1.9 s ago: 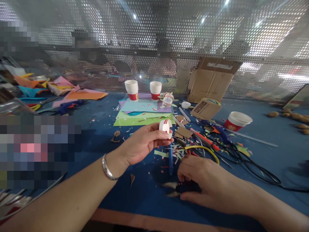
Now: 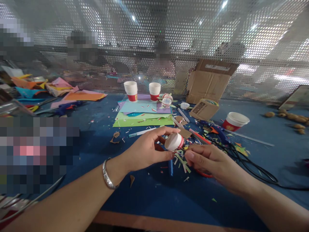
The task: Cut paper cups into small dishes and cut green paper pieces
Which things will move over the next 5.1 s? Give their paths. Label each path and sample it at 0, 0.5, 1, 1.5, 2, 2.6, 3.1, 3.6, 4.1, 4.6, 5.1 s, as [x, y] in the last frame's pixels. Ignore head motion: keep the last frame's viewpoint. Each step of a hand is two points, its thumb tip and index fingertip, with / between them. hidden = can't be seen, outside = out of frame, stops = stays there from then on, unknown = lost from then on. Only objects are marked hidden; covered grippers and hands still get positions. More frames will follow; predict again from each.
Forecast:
white paper cup base with red rim: [174, 142] [174, 141] [172, 144] [171, 152] [174, 157] [173, 165] [173, 162] [174, 167] [170, 151] [167, 141] [170, 146]
red-handled scissors: [196, 161] [196, 160] [197, 159] [198, 158] [196, 157] [199, 165] [198, 162] [202, 168] [198, 158] [194, 158] [195, 161]
left hand: [178, 157]/[180, 133] [177, 156]/[182, 128] [175, 146]/[181, 134] [181, 157]/[173, 159] [184, 169]/[172, 169] [186, 176]/[176, 177] [186, 175]/[175, 167] [190, 177]/[181, 177] [183, 160]/[177, 155] [178, 144]/[175, 146] [177, 149]/[176, 147]
right hand: [185, 152]/[191, 167] [188, 154]/[199, 170] [191, 149]/[200, 169] [183, 156]/[186, 158] [184, 163]/[186, 168] [184, 168]/[191, 175] [184, 167]/[191, 173] [187, 173]/[195, 179] [189, 151]/[191, 160] [186, 152]/[187, 160] [185, 153]/[195, 166]

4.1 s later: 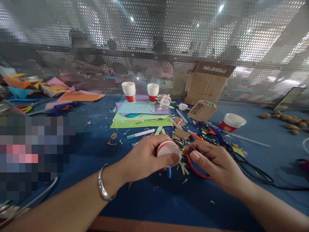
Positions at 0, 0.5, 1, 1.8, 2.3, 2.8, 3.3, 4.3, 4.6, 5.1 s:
white paper cup base with red rim: [168, 153] [165, 143] [168, 148] [172, 161] [169, 156] [164, 151] [166, 154] [166, 152] [166, 153] [168, 155]
red-handled scissors: [196, 160] [192, 160] [193, 163] [195, 166] [194, 165] [194, 165] [193, 161] stops
left hand: [182, 162]/[175, 157] [176, 146]/[173, 148] [175, 151]/[174, 149] [169, 160]/[173, 152] [171, 158]/[168, 156] [179, 157]/[173, 157] [179, 156]/[170, 150] [178, 155]/[172, 153] [180, 158]/[173, 154] [181, 163]/[173, 161]
right hand: [187, 153]/[189, 162] [184, 154]/[186, 162] [183, 155]/[193, 168] [182, 159]/[192, 172] [181, 159]/[190, 172] [184, 159]/[193, 174] [183, 157]/[193, 168] [183, 156]/[193, 164] [183, 158]/[192, 165] [181, 162]/[190, 169]

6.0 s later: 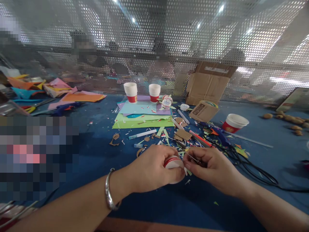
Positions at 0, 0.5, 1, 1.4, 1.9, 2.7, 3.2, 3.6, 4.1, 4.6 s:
white paper cup base with red rim: [174, 168] [179, 171] [176, 155] [176, 157] [178, 161] [179, 163] [180, 163] [173, 153] [161, 138] [161, 137]
red-handled scissors: [199, 162] [204, 158] [198, 159] [199, 160] [199, 161] [199, 163] [200, 163] [200, 159] [188, 175] [189, 186]
left hand: [183, 173]/[177, 172] [197, 174]/[186, 172] [189, 156]/[178, 158] [190, 161]/[180, 162] [192, 164]/[181, 168] [195, 165]/[183, 166] [197, 164]/[182, 166] [186, 152]/[178, 151] [168, 132]/[162, 129] [164, 129]/[160, 132]
right hand: [183, 162]/[188, 170] [189, 160]/[195, 167] [190, 152]/[189, 156] [188, 158]/[193, 165] [188, 160]/[196, 171] [188, 159]/[193, 171] [188, 157]/[195, 172] [192, 143]/[200, 159] [179, 180]/[190, 181] [181, 193]/[189, 186]

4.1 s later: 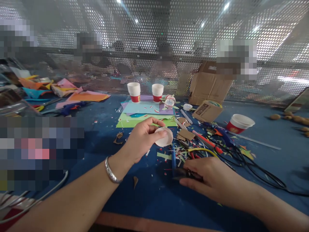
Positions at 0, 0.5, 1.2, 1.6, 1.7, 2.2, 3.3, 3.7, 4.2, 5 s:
white paper cup base with red rim: [164, 137] [164, 136] [178, 150] [183, 147] [184, 148] [174, 139] [170, 133] [175, 138] [180, 144] [181, 146]
red-handled scissors: [191, 174] [192, 185] [196, 187] [196, 187] [196, 187] [196, 187] [197, 185] [205, 160] [205, 162] [205, 164]
jagged white and red paper cup piece: hidden hidden hidden [189, 147] [190, 148] [194, 143] [194, 155] stops
left hand: [171, 131]/[165, 128] [167, 128]/[164, 131] [184, 143]/[181, 146] [191, 161]/[188, 139] [193, 160]/[188, 142] [175, 143]/[178, 129] [170, 132]/[173, 122] [179, 151]/[180, 129] [184, 157]/[187, 138] [175, 154]/[193, 143]
right hand: [182, 179]/[192, 181] [184, 192]/[192, 185] [186, 163]/[180, 161] [196, 160]/[191, 162] [196, 159]/[192, 163] [198, 150]/[197, 153] [198, 188]/[198, 189] [197, 152]/[202, 159] [197, 148]/[199, 163] [194, 151]/[204, 166]

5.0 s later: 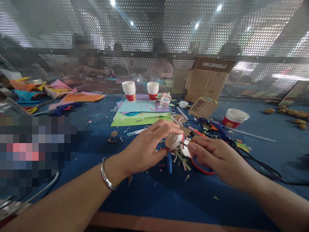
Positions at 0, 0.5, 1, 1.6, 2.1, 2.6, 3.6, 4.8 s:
white paper cup base with red rim: [174, 140] [172, 141] [173, 142] [175, 143] [172, 139] [180, 155] [177, 167] [176, 152]
red-handled scissors: [197, 155] [197, 154] [196, 156] [196, 157] [201, 152] [204, 151] [199, 152] [198, 154]
left hand: [169, 149]/[186, 136] [179, 155]/[177, 134] [176, 153]/[179, 135] [181, 158]/[179, 134] [177, 141]/[178, 135] [183, 147]/[186, 155] [192, 170]/[182, 172] [189, 153]/[186, 156]
right hand: [187, 144]/[198, 159] [186, 144]/[194, 159] [184, 147]/[191, 160] [186, 146]/[193, 160] [192, 142]/[197, 149] [186, 146]/[193, 149] [185, 158]/[191, 161] [187, 152]/[194, 160]

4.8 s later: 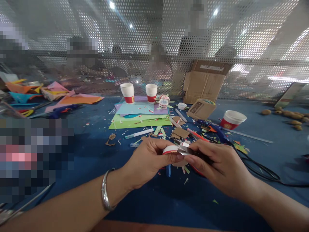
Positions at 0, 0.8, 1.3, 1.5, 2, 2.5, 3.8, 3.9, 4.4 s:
white paper cup base with red rim: [175, 155] [173, 155] [174, 158] [174, 159] [173, 163] [167, 142] [164, 146] [164, 146] [167, 150]
left hand: [187, 157]/[185, 159] [185, 156]/[177, 163] [187, 158]/[180, 166] [188, 158]/[179, 165] [188, 165]/[181, 165] [177, 147]/[174, 142] [168, 148]/[161, 151] [168, 149]/[161, 153] [166, 152]/[163, 156]
right hand: [186, 156]/[193, 163] [186, 155]/[193, 167] [188, 155]/[199, 167] [187, 153]/[197, 165] [182, 152]/[187, 156] [187, 142]/[190, 148] [180, 151]/[187, 159] [179, 153]/[189, 161] [179, 153]/[189, 165]

